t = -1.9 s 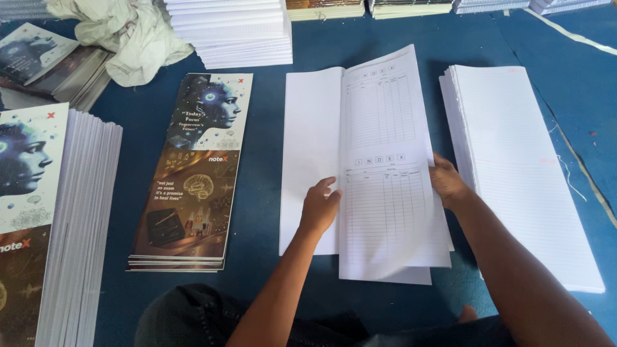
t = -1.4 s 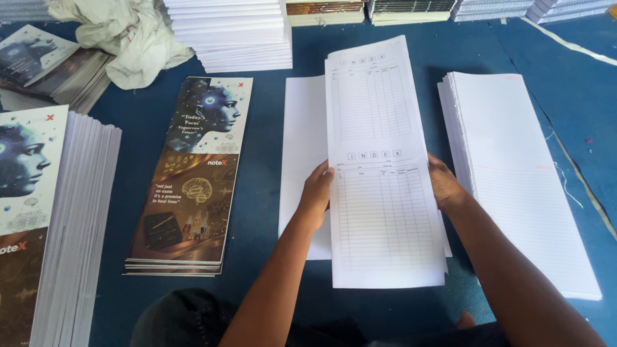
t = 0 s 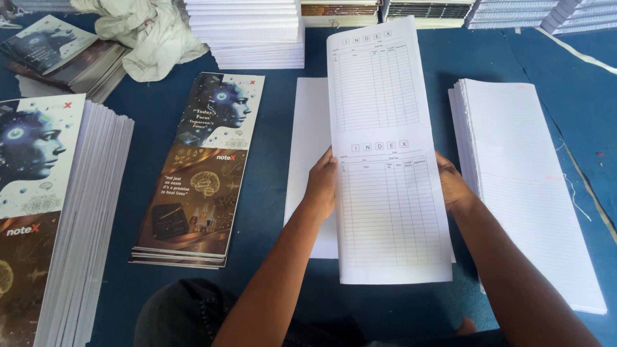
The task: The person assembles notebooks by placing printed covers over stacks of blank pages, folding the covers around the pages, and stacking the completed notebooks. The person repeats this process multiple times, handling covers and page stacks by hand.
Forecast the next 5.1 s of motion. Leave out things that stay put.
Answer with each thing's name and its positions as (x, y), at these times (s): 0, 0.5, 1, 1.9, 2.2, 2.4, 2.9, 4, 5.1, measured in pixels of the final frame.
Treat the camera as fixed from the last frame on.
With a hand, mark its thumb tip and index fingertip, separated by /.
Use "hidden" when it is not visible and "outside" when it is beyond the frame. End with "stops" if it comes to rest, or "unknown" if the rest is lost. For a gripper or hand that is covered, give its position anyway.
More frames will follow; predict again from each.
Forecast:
folded page bundle with index sheet: (386, 157) (385, 155) (384, 155) (384, 161) (390, 160) (388, 160) (382, 169) (383, 183) (378, 185)
left hand: (335, 158)/(340, 145) (334, 156)/(341, 147) (336, 150)/(342, 155) (357, 157)/(357, 153) (361, 157)/(361, 151) (360, 156)/(358, 152) (356, 164)/(354, 162) (347, 180)/(351, 187) (349, 207)/(348, 206)
right hand: (416, 154)/(407, 150) (416, 152)/(407, 149) (412, 158)/(406, 147) (404, 162)/(402, 155) (420, 178)/(404, 143) (430, 154)/(412, 152) (438, 141)/(406, 163) (400, 188)/(404, 186) (396, 199)/(401, 196)

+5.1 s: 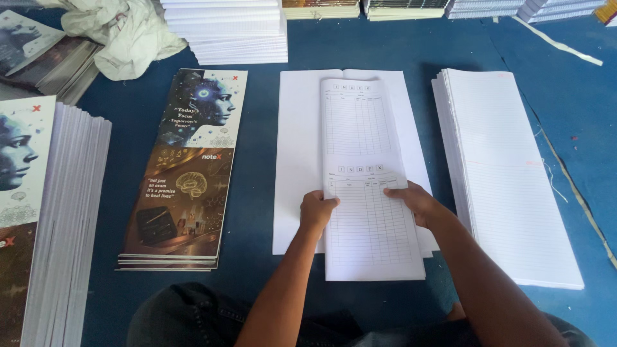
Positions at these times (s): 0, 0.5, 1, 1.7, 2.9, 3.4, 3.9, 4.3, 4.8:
folded page bundle with index sheet: (365, 177) (368, 177) (369, 177) (369, 177) (366, 178) (378, 171) (411, 150) (419, 147) (405, 149)
printed noteX notebook cover: (189, 157) (189, 157) (189, 157) (188, 158) (233, 162) (277, 161) (303, 163) (307, 165) (313, 164)
left hand: (338, 200)/(336, 199) (333, 201)/(331, 204) (260, 185)/(261, 185) (236, 199)/(205, 181) (256, 184)/(258, 182) (298, 179)/(300, 175) (342, 178)/(336, 180) (345, 184)/(340, 187) (353, 186)/(347, 184)
right hand: (384, 190)/(389, 187) (384, 192)/(390, 184) (384, 194)/(390, 187) (384, 193)/(389, 188) (383, 195)/(388, 188) (395, 184)/(399, 174) (431, 165)/(437, 151) (441, 162)/(447, 147) (426, 165)/(432, 150)

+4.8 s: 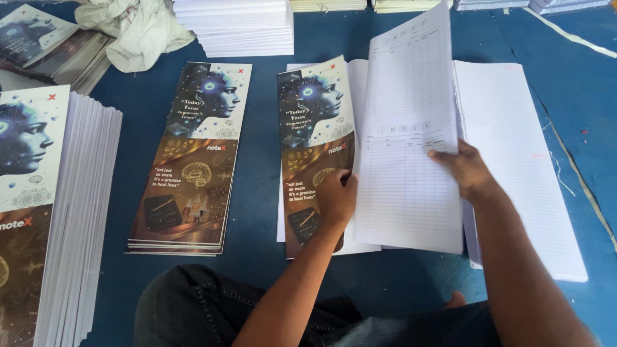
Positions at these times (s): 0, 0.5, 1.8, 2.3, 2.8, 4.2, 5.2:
folded page bundle with index sheet: (409, 140) (395, 146) (397, 123) hidden hidden hidden hidden
printed noteX notebook cover: (316, 152) (342, 150) (354, 143) (356, 140) (358, 138) (358, 142) (355, 153)
left hand: (355, 175)/(350, 173) (376, 176)/(369, 173) (311, 157)/(308, 143) (313, 152)/(311, 138) (314, 156)/(312, 140) (330, 158)/(312, 138) (327, 168)/(313, 152)
right hand: (428, 155)/(436, 141) (395, 164)/(395, 155) (389, 163)/(386, 151) (389, 165)/(386, 146) (385, 167)/(383, 157) (385, 173)/(381, 160) (386, 172)/(385, 161)

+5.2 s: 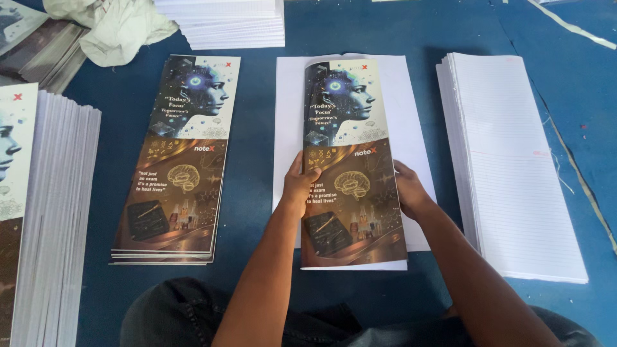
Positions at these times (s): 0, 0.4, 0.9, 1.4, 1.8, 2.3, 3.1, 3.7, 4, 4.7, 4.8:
printed noteX notebook cover: (348, 154) (346, 156) (348, 155) (336, 153) (290, 145) (168, 129) outside outside outside outside outside
left hand: (319, 171)/(304, 154) (319, 169)/(302, 152) (318, 181)/(313, 166) (303, 181)/(299, 161) (250, 177)/(247, 152) (95, 177)/(98, 149) outside outside outside outside outside
right hand: (381, 174)/(379, 162) (374, 179)/(372, 180) (377, 178)/(375, 179) (380, 177)/(373, 177) (332, 179)/(327, 177) (204, 174)/(201, 173) outside outside outside (4, 275)/(30, 262) (6, 275)/(33, 264)

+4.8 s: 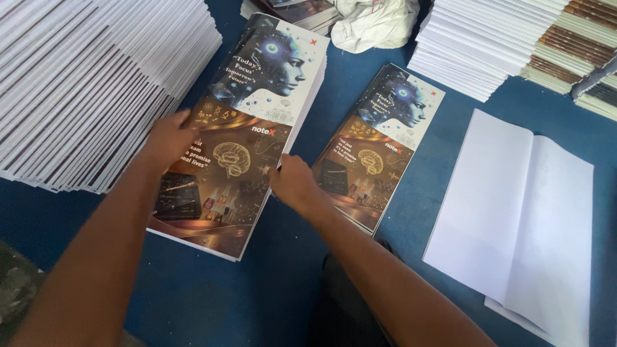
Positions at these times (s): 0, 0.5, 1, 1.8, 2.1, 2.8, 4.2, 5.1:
printed noteX notebook cover: (239, 128) (241, 132) (238, 132) (217, 119) stops
large creased white sheet: (520, 219) (520, 219) (520, 219) (520, 219) (520, 219) (520, 219) (556, 226) (566, 227)
left hand: (200, 132)/(189, 108) (205, 138)/(210, 110) (214, 152)/(207, 111) (294, 126)/(295, 105) (405, 148)/(410, 135) (444, 239)/(433, 232) (486, 254)/(475, 249) (496, 244)/(475, 247)
right hand: (270, 170)/(281, 171) (267, 171)/(281, 171) (266, 168)/(271, 173) (401, 180)/(399, 168) (459, 215)/(460, 205) (497, 294)/(504, 278) (504, 280)/(505, 281) (501, 274)/(500, 281)

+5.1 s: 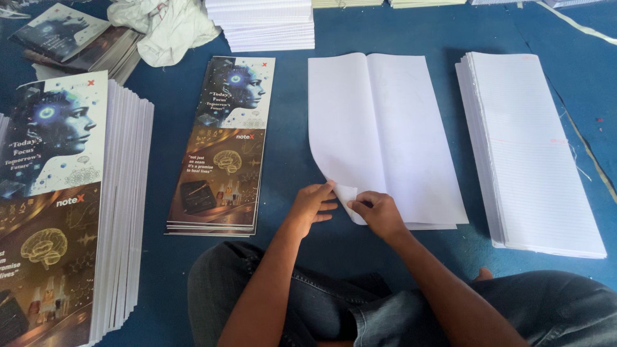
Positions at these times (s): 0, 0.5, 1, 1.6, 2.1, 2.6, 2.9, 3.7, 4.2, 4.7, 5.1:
large creased white sheet: (378, 135) (378, 134) (383, 133) (390, 137) stops
folded bundle of ruled pages: (527, 145) (527, 145) (527, 145) (527, 145) (527, 145) (511, 139) (514, 140) (509, 131) (451, 129) (413, 134) (392, 140)
left hand: (331, 181)/(331, 188) (319, 181)/(304, 185) (330, 182)/(328, 186) (319, 195)/(314, 197) (317, 192)/(308, 185) (325, 193)/(319, 186) (330, 191)/(325, 184) (376, 189)/(371, 183) (405, 158)/(400, 160) (396, 141)/(389, 151) (371, 158)/(371, 159)
right hand: (349, 203)/(355, 208) (355, 196)/(358, 205) (341, 215)/(347, 218) (440, 164)/(441, 163) (543, 172)/(565, 165) (557, 184)/(577, 188) (542, 183)/(561, 190) (532, 150)/(544, 139) (467, 148)/(466, 129) (386, 175)/(398, 166) (412, 157)/(431, 149)

